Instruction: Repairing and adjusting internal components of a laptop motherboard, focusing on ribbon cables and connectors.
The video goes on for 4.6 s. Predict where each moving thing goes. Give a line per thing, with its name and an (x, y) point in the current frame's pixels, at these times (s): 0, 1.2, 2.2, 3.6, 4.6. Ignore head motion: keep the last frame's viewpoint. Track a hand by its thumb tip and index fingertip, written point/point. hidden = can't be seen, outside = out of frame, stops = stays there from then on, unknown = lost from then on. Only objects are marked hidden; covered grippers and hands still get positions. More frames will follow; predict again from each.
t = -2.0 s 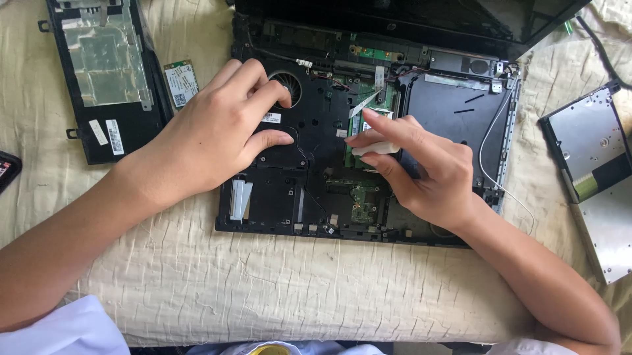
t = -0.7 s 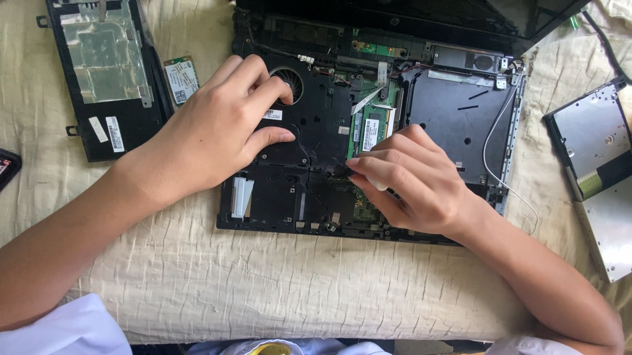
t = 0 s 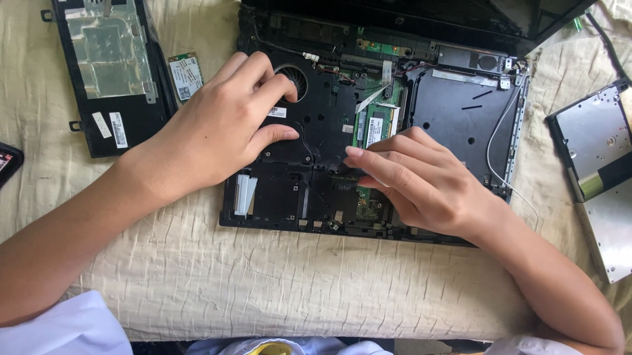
small white screwdriver: hidden (392, 156) (375, 166) (383, 155) hidden
right hand: (362, 170)/(352, 148) (381, 150)/(390, 154) (378, 159)/(371, 154) (371, 147)/(377, 147) (357, 153)/(363, 139)

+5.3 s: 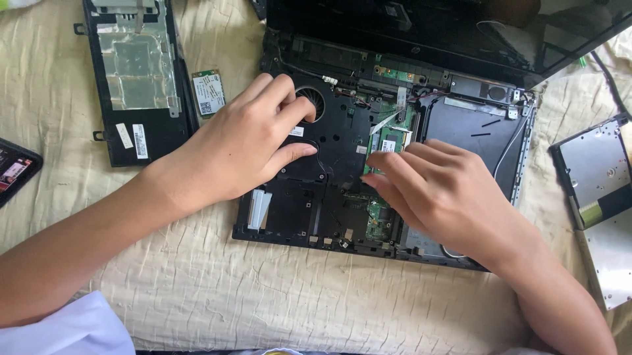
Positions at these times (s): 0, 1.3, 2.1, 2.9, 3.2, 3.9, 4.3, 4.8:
right hand: (373, 172)/(380, 166) (381, 169)/(382, 164) (386, 162)/(392, 147) (386, 160)/(391, 145) (377, 162)/(386, 151) (387, 165)/(379, 143) (391, 166)/(374, 138) (382, 166)/(380, 158)

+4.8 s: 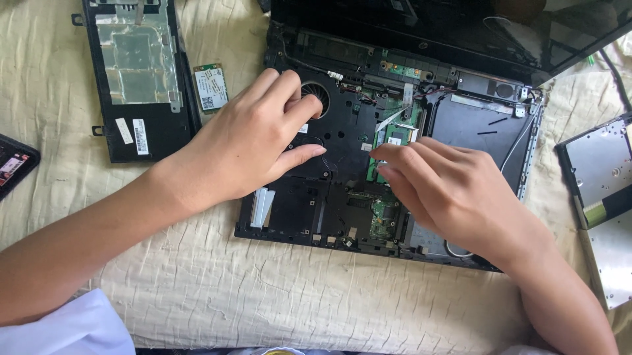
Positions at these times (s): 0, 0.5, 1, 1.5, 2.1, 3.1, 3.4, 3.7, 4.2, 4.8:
left hand: (317, 143)/(311, 112) (317, 143)/(312, 112) (317, 143)/(315, 109) (321, 144)/(299, 90) (321, 140)/(316, 83) (325, 137)/(306, 86) (326, 140)/(308, 86) (350, 144)/(303, 118) (344, 147)/(341, 97) (313, 115)/(319, 75)

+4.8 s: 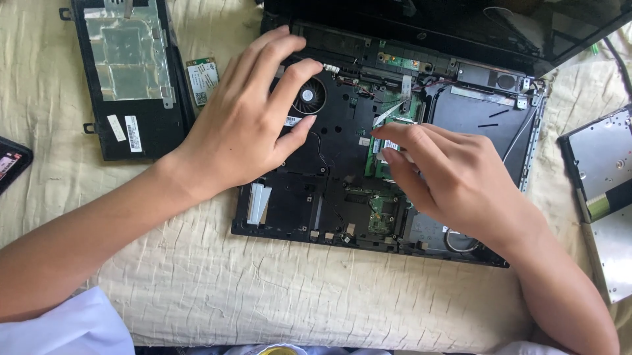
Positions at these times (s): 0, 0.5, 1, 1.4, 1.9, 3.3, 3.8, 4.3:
small white screwdriver: (401, 155) (399, 154) (396, 153) (400, 152) hidden (386, 152) hidden hidden
left hand: (308, 108)/(314, 66) (306, 109)/(312, 66) (307, 110)/(311, 69) (306, 110)/(309, 70) (305, 111)/(306, 72) (306, 111)/(307, 80) stops
right hand: (389, 150)/(383, 135) (382, 152)/(380, 148) (396, 149)/(385, 133) (392, 148)/(388, 131) (386, 160)/(371, 138) (396, 147)/(399, 153) (377, 153)/(387, 153) (391, 144)/(383, 141)

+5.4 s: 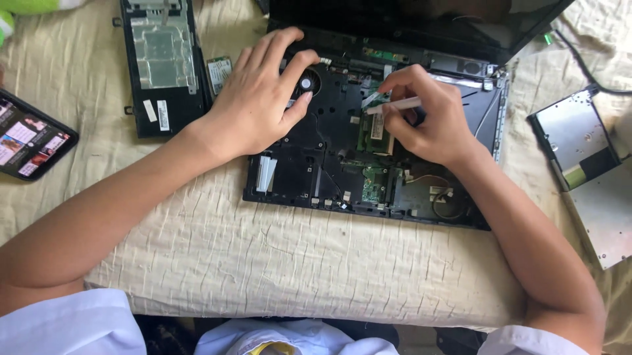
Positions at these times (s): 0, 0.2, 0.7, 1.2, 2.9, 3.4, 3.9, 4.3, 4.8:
small white screwdriver: (394, 106) (397, 107) (406, 108) (420, 100) (442, 55) (426, 62) (412, 65) (423, 49) (427, 64)
left hand: (304, 92)/(309, 57) (305, 93)/(309, 55) (306, 100)/(324, 45) (305, 102)/(320, 50) unknown
right hand: (390, 112)/(385, 91) (391, 114)/(388, 92) (401, 115)/(397, 95) (415, 104)/(419, 81) (438, 45)/(429, 60) (420, 51)/(417, 63) (405, 58)/(408, 65) (414, 44)/(420, 44) (414, 65)/(428, 59)

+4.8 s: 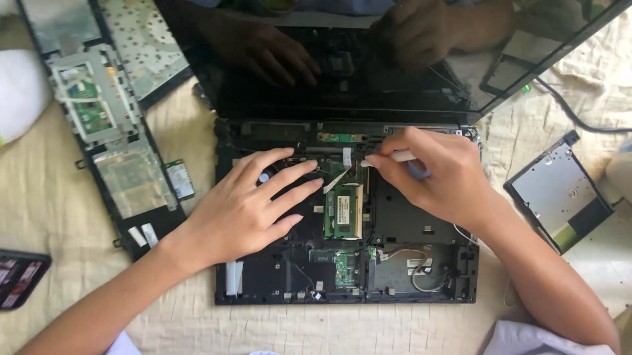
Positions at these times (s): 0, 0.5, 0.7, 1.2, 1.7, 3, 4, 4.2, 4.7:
small white screwdriver: (389, 159) (391, 167) (395, 175) (368, 174) stops
right hand: (376, 159)/(388, 156) (374, 166)/(386, 160) (376, 176)/(389, 170) (356, 177)/(365, 170) (356, 175)/(365, 170) (360, 173)/(361, 171) (359, 170)/(356, 166) stops

